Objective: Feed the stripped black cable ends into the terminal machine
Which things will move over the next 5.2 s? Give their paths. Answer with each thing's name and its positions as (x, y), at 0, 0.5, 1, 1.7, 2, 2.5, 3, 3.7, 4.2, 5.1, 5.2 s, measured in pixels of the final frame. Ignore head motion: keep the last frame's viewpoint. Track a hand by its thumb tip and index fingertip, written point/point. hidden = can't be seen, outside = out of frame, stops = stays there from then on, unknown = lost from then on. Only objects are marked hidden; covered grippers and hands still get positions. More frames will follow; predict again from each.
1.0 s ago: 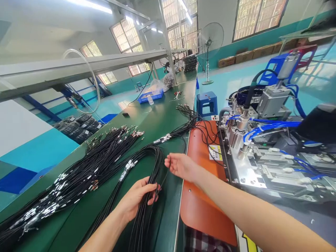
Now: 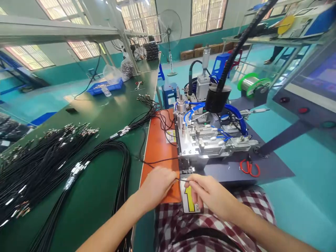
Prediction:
single black cable with stripped end: (149, 165) (150, 170) (155, 166) (153, 169) stops
left hand: (176, 181)/(178, 182) (185, 180)/(186, 189) (195, 169)/(196, 172) (193, 172)/(198, 176) (194, 171)/(195, 174) (192, 168)/(189, 173) (191, 168)/(189, 174) (192, 170)/(189, 175) (191, 171)/(189, 176) (193, 173)/(189, 179) (194, 172)/(189, 179)
right hand: (190, 182)/(190, 195) (198, 174)/(198, 177) (200, 167)/(200, 170) (199, 176)/(190, 169) (198, 177)/(194, 176) (192, 174)/(193, 180) (191, 176)/(192, 182) (192, 171)/(195, 178) (192, 171)/(194, 178) (194, 176)/(194, 177) (193, 175)/(194, 177)

